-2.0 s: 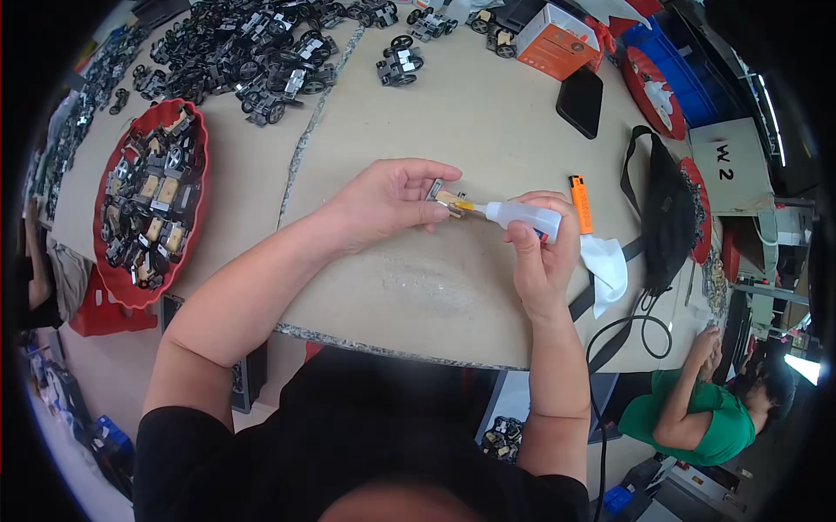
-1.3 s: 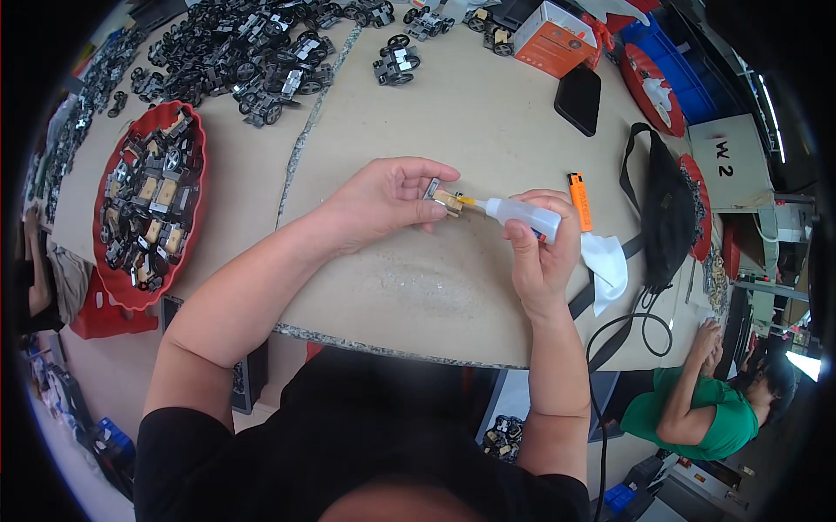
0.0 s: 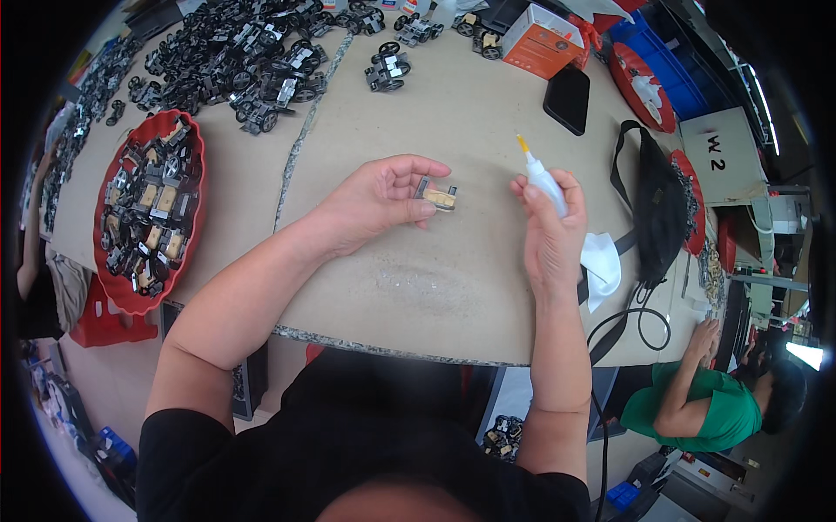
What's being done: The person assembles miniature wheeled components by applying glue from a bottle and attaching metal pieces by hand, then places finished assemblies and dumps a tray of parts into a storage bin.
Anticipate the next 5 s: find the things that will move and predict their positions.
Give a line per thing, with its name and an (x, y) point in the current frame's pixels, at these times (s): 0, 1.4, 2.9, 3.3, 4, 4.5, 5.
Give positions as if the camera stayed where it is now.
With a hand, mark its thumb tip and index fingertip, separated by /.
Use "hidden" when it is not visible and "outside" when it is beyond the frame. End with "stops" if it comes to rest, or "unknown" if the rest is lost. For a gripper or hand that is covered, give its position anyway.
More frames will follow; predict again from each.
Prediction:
white glue bottle with yellow nozzle: (545, 184) (524, 186) stops
tan and metal miniature car seat piece: (438, 196) (475, 196) (460, 201) (451, 210) (441, 218) (436, 227) (431, 231)
miniature metal chassis with black wheels: (387, 68) (394, 119) (442, 253) (445, 255) (434, 241) stops
left hand: (437, 212)/(452, 178) (387, 131)/(416, 97) (432, 266)/(439, 224) (436, 272)/(445, 228) (419, 255)/(431, 240) (415, 249)/(426, 234) (415, 251)/(427, 218)
right hand: (539, 187)/(553, 176) (501, 202)/(491, 200) (489, 208)/(468, 199) (479, 219)/(460, 208) (461, 230)/(452, 219) (454, 238)/(443, 228) (453, 242)/(440, 235)

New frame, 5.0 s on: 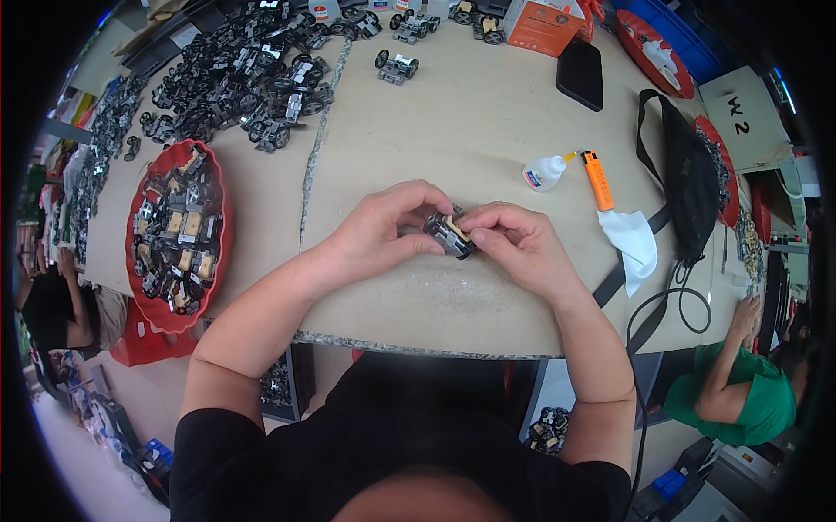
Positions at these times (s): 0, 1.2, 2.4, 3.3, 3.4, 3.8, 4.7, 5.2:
miniature metal chassis with black wheels: (449, 238) (451, 242) (445, 256) (445, 256) (446, 257) (446, 257) (458, 237) (447, 221)
left hand: (441, 249)/(449, 215) (435, 250)/(452, 214) (434, 271)/(437, 251) (432, 269)/(437, 250) (433, 269)/(436, 250) (433, 269)/(435, 252) (441, 206)/(445, 196) (439, 215)/(442, 208)
right hand: (478, 236)/(465, 230) (466, 260)/(468, 236) (461, 270)/(463, 247) unknown

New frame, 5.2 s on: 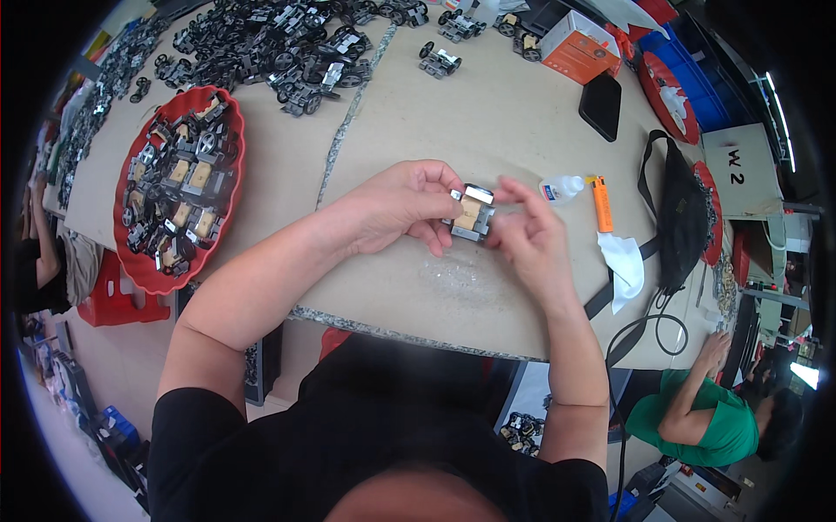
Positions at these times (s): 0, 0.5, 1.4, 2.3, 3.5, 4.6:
tan and metal miniature car seat piece: (470, 210) (474, 229) (476, 230) (473, 245) (465, 240) hidden
miniature metal chassis with black wheels: (469, 218) (473, 237) (474, 239) (473, 253) (463, 249) hidden
left hand: (465, 211)/(466, 205) (467, 230)/(469, 219) (470, 230)/(469, 220) (452, 273)/(472, 230) (442, 264)/(454, 236) (199, 188)/(175, 155)
right hand: (499, 225)/(503, 195) (480, 238)/(476, 228) (482, 235)/(477, 224) (468, 275)/(481, 248) (460, 271)/(473, 248) (499, 182)/(491, 182)

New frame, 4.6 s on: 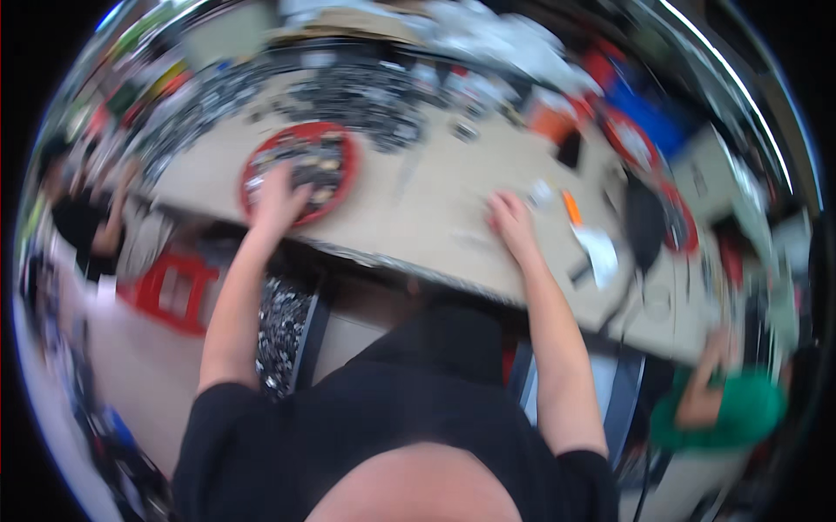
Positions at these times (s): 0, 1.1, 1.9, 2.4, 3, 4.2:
left hand: (306, 187)/(294, 163) (277, 227)/(274, 206) (225, 222)/(224, 227) (225, 236)/(228, 238) (230, 240)/(234, 243) (238, 244)/(241, 247)
right hand: (493, 200)/(490, 204) (542, 433)/(555, 425) (520, 479)/(529, 475) (501, 472)/(502, 471) (522, 467)/(534, 460) (554, 464)/(563, 466)

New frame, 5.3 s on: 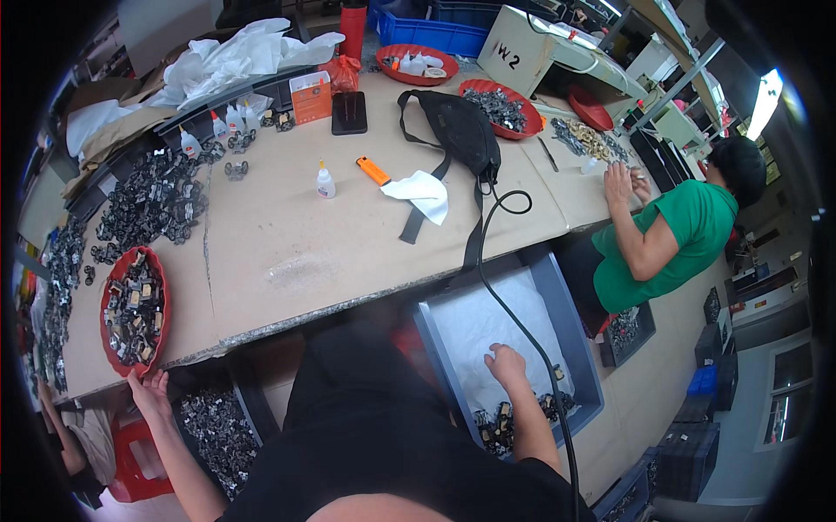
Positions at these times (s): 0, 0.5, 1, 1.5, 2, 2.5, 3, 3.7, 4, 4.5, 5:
black waist bag: (461, 132) (461, 132) (461, 132) (459, 130) (422, 120) (420, 121) (420, 121) (420, 121) (420, 121) (419, 123) (415, 132)
left hand: (130, 372)/(138, 365) (133, 367)/(142, 362) (133, 369)/(142, 362) (149, 399)/(152, 394) (155, 393)/(159, 391) (153, 397)/(154, 394) (195, 410)/(186, 404) (199, 419)/(187, 408) (201, 330)/(200, 316) (416, 159)/(421, 155) (440, 137)/(442, 130)
right hand: (488, 360)/(495, 353) (495, 344)/(500, 336) (545, 228)/(546, 223) (486, 147)/(503, 142) (434, 151)/(450, 124) (491, 162)/(498, 155) (513, 330)/(511, 323) (508, 306)/(504, 298) (469, 272)/(487, 248) (509, 186)/(513, 196) (517, 145)/(520, 145)

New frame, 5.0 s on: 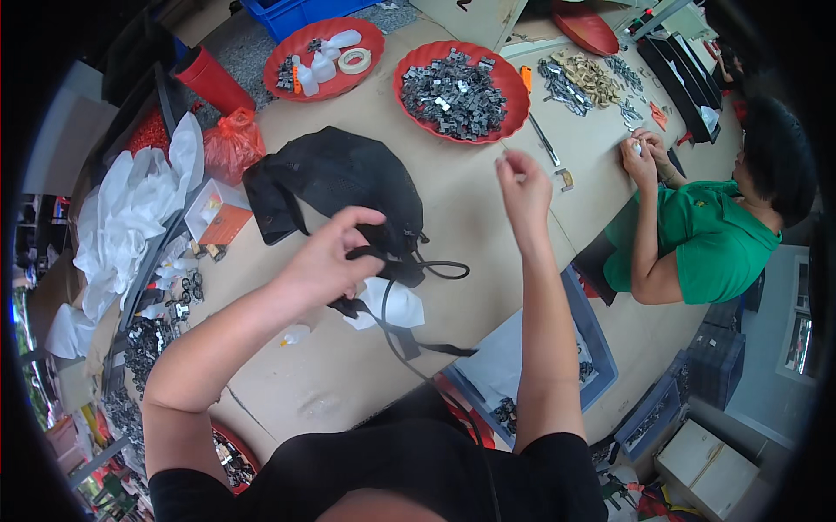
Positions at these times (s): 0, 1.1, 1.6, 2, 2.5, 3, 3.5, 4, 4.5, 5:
black waist bag: (355, 183) (349, 197) (347, 199) (347, 199) (345, 199) (344, 200) (344, 198) (326, 203) (332, 205) (343, 202)
small flat metal piece: hidden (510, 119) (523, 127) (530, 132) (534, 129) (527, 125) (521, 119) hidden hidden hidden
left hand: (384, 271)/(384, 228) (374, 213)/(377, 205) (371, 218)/(373, 210) (373, 217)/(376, 209) (376, 218)/(379, 210) (376, 219)/(378, 209) (379, 222)/(381, 212) (352, 206)/(357, 197) (351, 167)/(358, 162) (355, 166)/(363, 160)
right hand: (495, 167)/(500, 159) (514, 130)/(513, 126) (522, 135)/(510, 126) (522, 142)/(511, 126) (523, 137)/(519, 123) (519, 134)/(516, 121) (517, 125)/(506, 118) (499, 125)/(493, 117) (576, 241)/(558, 248) (654, 406)/(647, 404)

